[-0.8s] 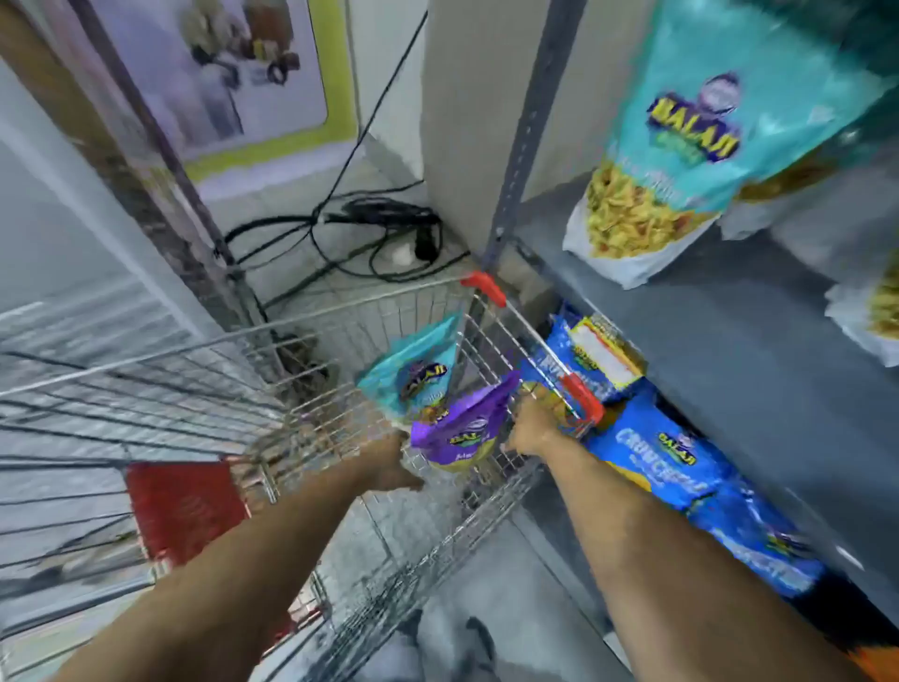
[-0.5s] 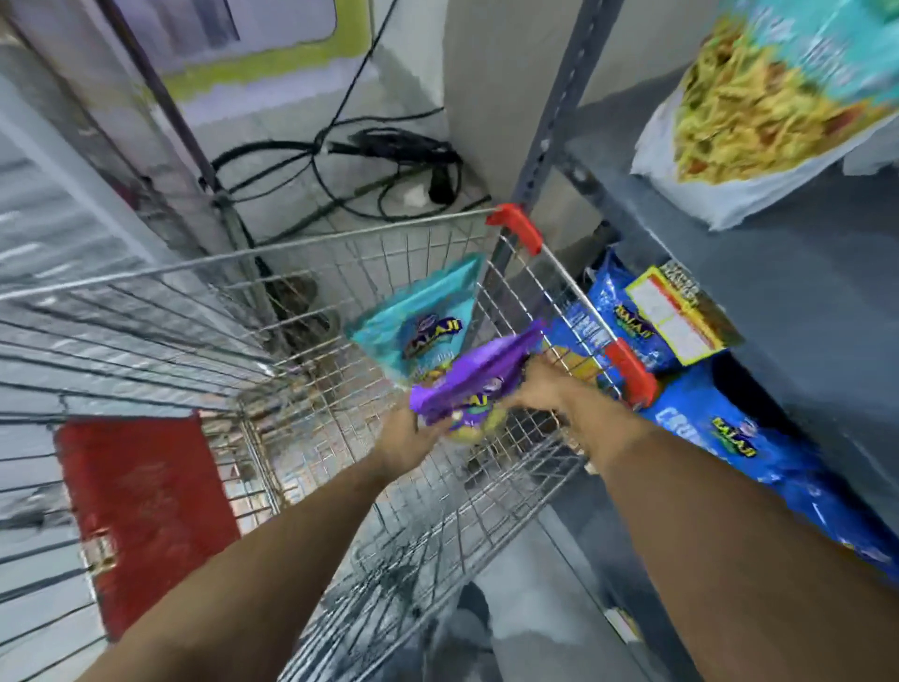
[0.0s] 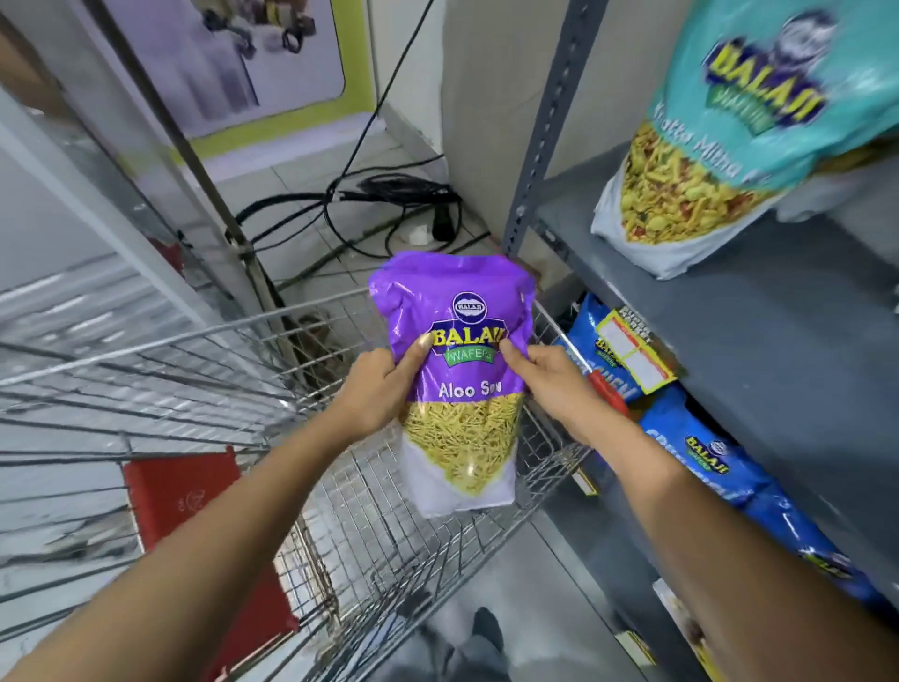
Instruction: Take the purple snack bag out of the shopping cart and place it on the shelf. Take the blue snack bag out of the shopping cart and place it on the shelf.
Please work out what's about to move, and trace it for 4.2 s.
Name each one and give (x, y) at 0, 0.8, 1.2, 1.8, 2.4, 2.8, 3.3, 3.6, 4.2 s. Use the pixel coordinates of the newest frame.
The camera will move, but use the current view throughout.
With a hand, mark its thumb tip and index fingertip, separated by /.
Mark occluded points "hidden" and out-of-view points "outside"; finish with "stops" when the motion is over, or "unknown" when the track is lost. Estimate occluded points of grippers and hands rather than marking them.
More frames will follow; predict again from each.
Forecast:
purple Balaji Aloo Sev snack bag: (459, 380) outside outside outside stops
teal Balaji Khatta Mitha snack bag: (425, 367) (425, 367) (425, 367) (425, 367) (425, 367) (418, 372) (495, 354) (812, 340) outside
left hand: (430, 337)/(418, 380) outside outside outside (398, 425)/(387, 404) (398, 365)/(398, 371) (488, 279)/(478, 296) (835, 231)/(804, 231) outside
right hand: (500, 346)/(500, 378) outside outside outside (463, 398)/(477, 348) (430, 358)/(435, 361) (525, 306)/(518, 314) (885, 297)/(825, 305) outside

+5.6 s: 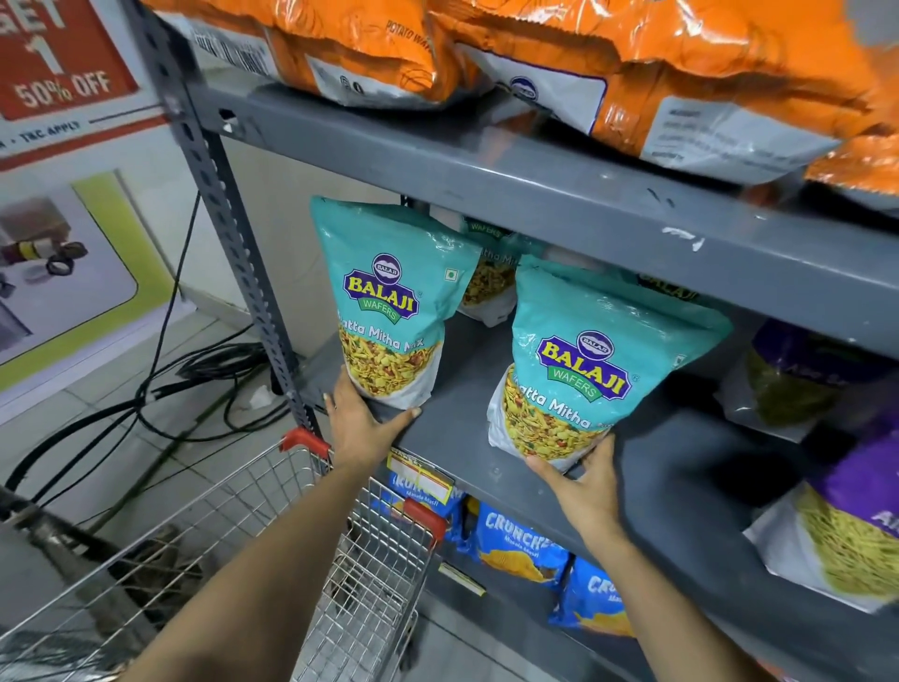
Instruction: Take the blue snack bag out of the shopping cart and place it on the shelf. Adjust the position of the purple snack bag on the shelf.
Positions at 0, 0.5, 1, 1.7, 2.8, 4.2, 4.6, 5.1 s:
purple Balaji Aloo Sev snack bag: (847, 518) (847, 518) (847, 518) outside (854, 497) (862, 505) (833, 489) (821, 478)
left hand: (420, 407)/(357, 361) (418, 406)/(353, 360) (420, 441)/(416, 432) (885, 617)/(800, 495) (804, 604)/(738, 497) (782, 634)/(702, 505) (778, 611)/(724, 498) (768, 588)/(719, 496)
right hand: (525, 465)/(577, 423) (529, 467)/(581, 424) (597, 499)/(636, 457) outside outside outside outside outside

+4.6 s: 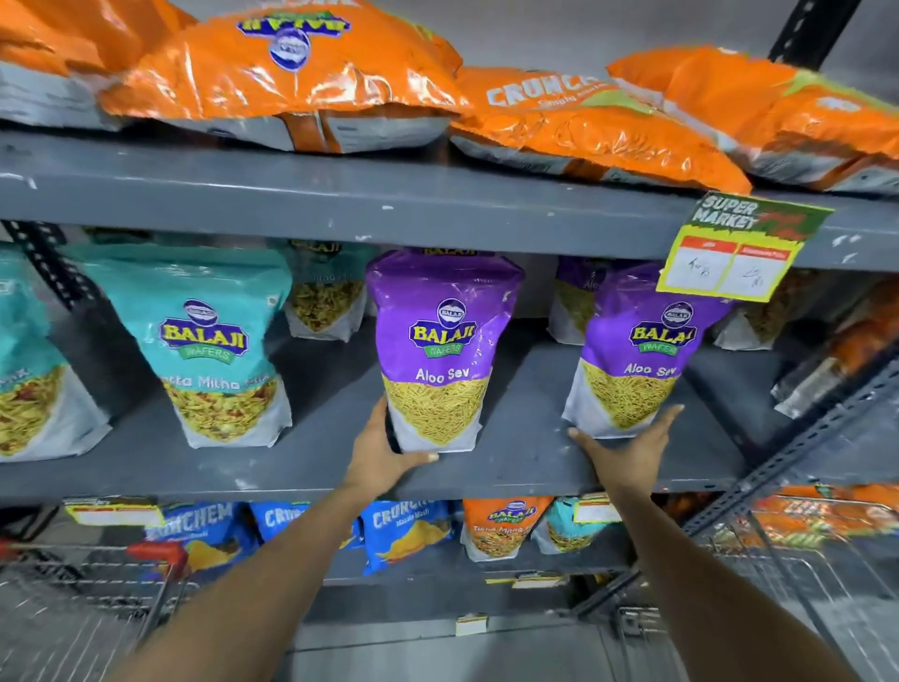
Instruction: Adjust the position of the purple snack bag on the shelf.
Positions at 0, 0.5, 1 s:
left hand: (440, 458)/(399, 396) (437, 446)/(400, 396) (435, 444)/(380, 387)

